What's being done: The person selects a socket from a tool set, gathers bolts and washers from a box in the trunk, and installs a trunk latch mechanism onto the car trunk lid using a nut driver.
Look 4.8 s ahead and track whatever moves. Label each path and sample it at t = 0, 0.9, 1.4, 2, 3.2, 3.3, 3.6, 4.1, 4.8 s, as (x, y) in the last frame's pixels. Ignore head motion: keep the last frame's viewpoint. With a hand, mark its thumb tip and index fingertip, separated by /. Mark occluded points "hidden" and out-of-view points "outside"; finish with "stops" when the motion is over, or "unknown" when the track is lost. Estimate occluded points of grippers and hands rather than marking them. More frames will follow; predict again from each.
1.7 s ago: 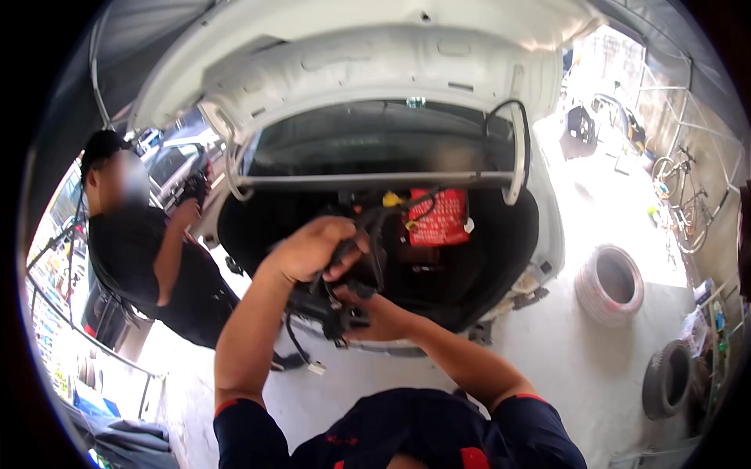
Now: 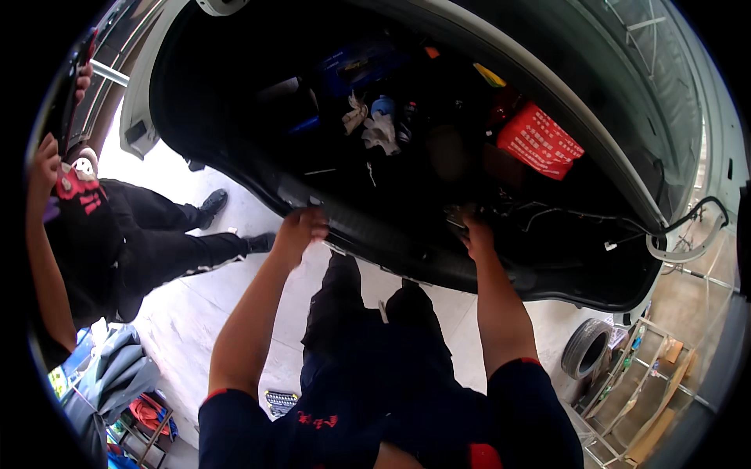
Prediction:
trunk latch mechanism: (458, 220) (486, 220) (486, 220) (486, 220) hidden hidden hidden hidden hidden
ratchet wrench with black handle: hidden hidden (363, 172) hidden (325, 463) (324, 460) (327, 460) (354, 440) (339, 424)
small chrome socket: hidden hidden hidden hidden (313, 463) (315, 461) (308, 439) (325, 435) hidden
left hand: (308, 210)/(320, 212) (292, 140)/(301, 148) (329, 237)/(338, 241) (362, 250)/(369, 249) (320, 466)/(323, 465) (318, 465)/(322, 464) (325, 463)/(326, 461) (361, 444)/(359, 440) (340, 421)/(340, 418)
right hand: (466, 213)/(468, 212) (420, 204)/(416, 187) (364, 180)/(364, 169) (487, 193)/(492, 187) (308, 464)/(315, 460) (314, 461)/(317, 458) (312, 442)/(313, 437) (323, 433)/(328, 433) (330, 432)/(336, 433)

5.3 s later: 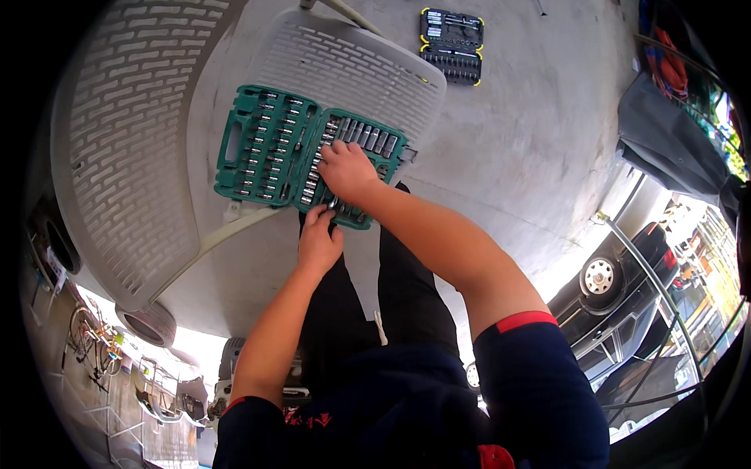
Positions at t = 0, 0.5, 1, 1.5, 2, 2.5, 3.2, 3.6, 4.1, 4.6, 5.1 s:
nut driver with black handle: (321, 180) (321, 180) (321, 180) (321, 180) (321, 180) (324, 175) (324, 180) (429, 210) (448, 228) (458, 232) (532, 288)
chrome deep socket: (344, 128) (344, 128) (344, 128) (344, 128) (344, 128) (344, 128) (344, 128) (344, 128) (344, 153) (346, 202) (355, 313)
left hand: (337, 230)/(333, 213) (341, 236)/(335, 216) (342, 241)/(334, 216) (342, 241)/(334, 214) (333, 235)/(325, 209) (336, 241)/(326, 209) (330, 239)/(322, 210) (348, 158)/(350, 142) (346, 146)/(354, 125) (352, 136)/(361, 127) (327, 332)/(354, 327)
right hand: (330, 176)/(328, 171) (332, 177)/(331, 173) (335, 172)/(334, 165) (335, 175)/(335, 167) (339, 167)/(336, 160) (342, 160)/(346, 148) (318, 172)/(335, 165) (442, 190)/(429, 190) (459, 218)/(446, 219) (469, 221)/(456, 222) (531, 268)/(502, 258)

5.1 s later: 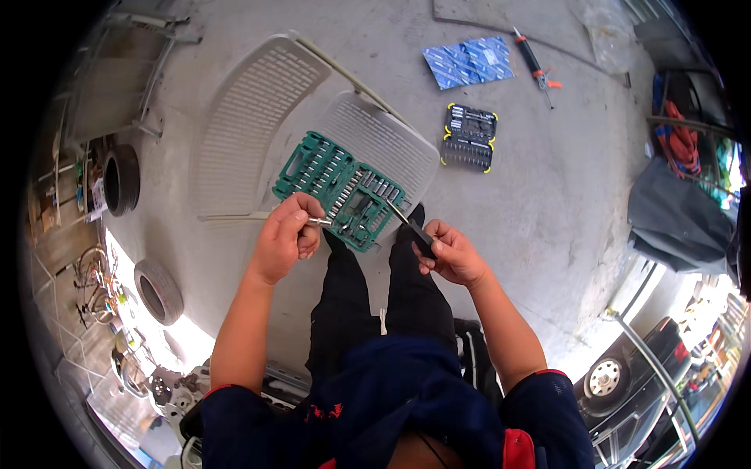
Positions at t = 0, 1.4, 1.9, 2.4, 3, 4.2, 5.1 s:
nut driver with black handle: (414, 230) (247, 443) (290, 423) (302, 418) (302, 418) hidden hidden
chrome deep socket: (319, 222) (262, 444) hidden hidden hidden hidden hidden
open blue cardboard parts box: hidden (368, 448) (368, 448) (368, 448) (360, 448) (258, 457) (242, 453)
left hand: (303, 214)/(315, 219) (264, 449)/(260, 447) (320, 432)/(319, 426) (362, 432)/(359, 427) (366, 437)/(362, 433) (275, 463)/(276, 450) (258, 459)/(262, 446)
right hand: (437, 244)/(423, 242) (243, 441)/(248, 438) (294, 424)/(294, 421) (322, 424)/(320, 422) (348, 438)/(349, 434) (251, 466)/(251, 467) (243, 454)/(242, 454)

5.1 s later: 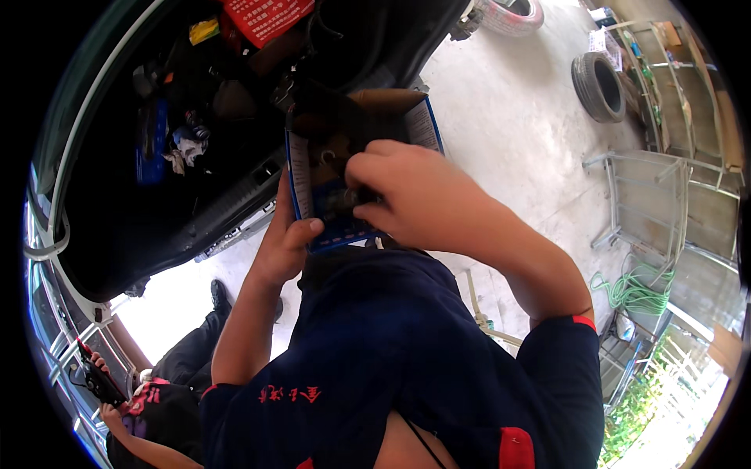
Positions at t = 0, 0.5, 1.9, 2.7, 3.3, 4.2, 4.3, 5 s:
open blue cardboard parts box: (358, 170) (323, 173) (319, 181) (319, 172) (324, 170) (341, 166) stops
black and metal car part: (343, 199) (321, 200) hidden hidden hidden hidden hidden hidden
left hand: (318, 226)/(300, 162) (291, 234)/(276, 172) (303, 230)/(280, 178) (312, 225)/(279, 170) (309, 226)/(278, 169) (315, 218)/(290, 169) (315, 218)/(289, 169) (314, 225)/(292, 168)
right hand: (368, 210)/(363, 187) (336, 206)/(337, 181) (316, 152)/(320, 154) (308, 143)/(315, 151) (312, 152)/(316, 156) (324, 148)/(323, 146) (322, 150)/(320, 148) (334, 153)/(330, 157)

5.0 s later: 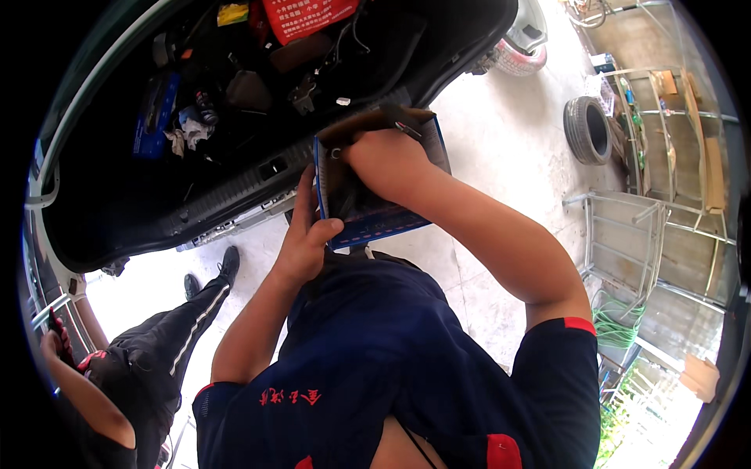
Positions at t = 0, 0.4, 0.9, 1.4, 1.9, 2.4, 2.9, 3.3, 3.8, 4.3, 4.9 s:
open blue cardboard parts box: (378, 176) (375, 180) (384, 192) (374, 186) (382, 184) (394, 189) (405, 197) (415, 201) (402, 187) (393, 183) (382, 169)
left hand: (337, 223)/(315, 167) (334, 227)/(313, 171) (342, 235)/(322, 176) (338, 230)/(314, 174) (341, 228)/(315, 171) (354, 231)/(332, 174) (368, 237)/(349, 181) (381, 234)/(364, 179) (358, 233)/(353, 187) (352, 223)/(334, 178) (347, 210)/(322, 163)
right hand: (360, 159)/(353, 162) (365, 165)/(359, 165) (370, 170)/(366, 168) (361, 165)/(351, 161) (353, 163)/(350, 160) (371, 170)/(368, 168) (381, 181)/(370, 177) (389, 183)/(379, 180) (514, 321)/(489, 268) (237, 359)/(178, 223) (476, 198)/(469, 186)

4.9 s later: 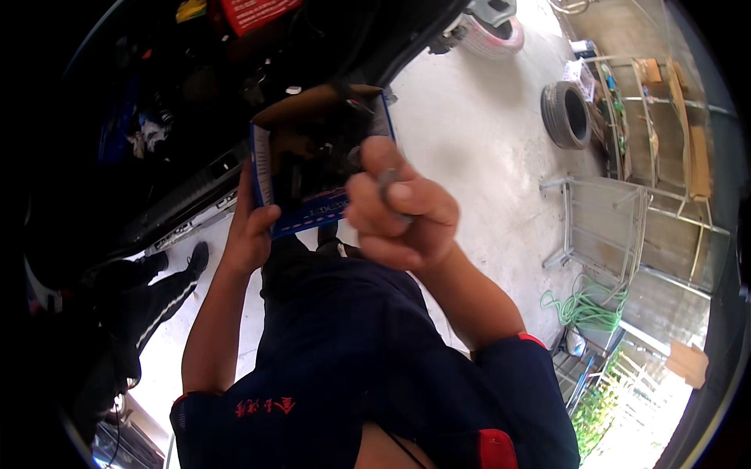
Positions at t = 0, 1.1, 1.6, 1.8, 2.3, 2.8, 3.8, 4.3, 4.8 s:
open blue cardboard parts box: (320, 158) (325, 157) (325, 164) (324, 164) (306, 169) (308, 177) (304, 184) stops
left hand: (278, 207)/(259, 156) (282, 209)/(258, 155) (282, 215)/(259, 159) (279, 216)/(260, 161) (261, 221)/(246, 166) (264, 229)/(251, 171) (258, 233)/(253, 175) (259, 234)/(260, 178) (262, 237)/(252, 179)
right hand: (402, 188)/(395, 173) (327, 157)/(321, 154) (327, 164)/(326, 164) (326, 166)/(326, 168) (302, 171)/(308, 167) (302, 155)/(290, 157) (331, 156)/(325, 138) (291, 181)/(279, 175) (357, 171)/(353, 171)

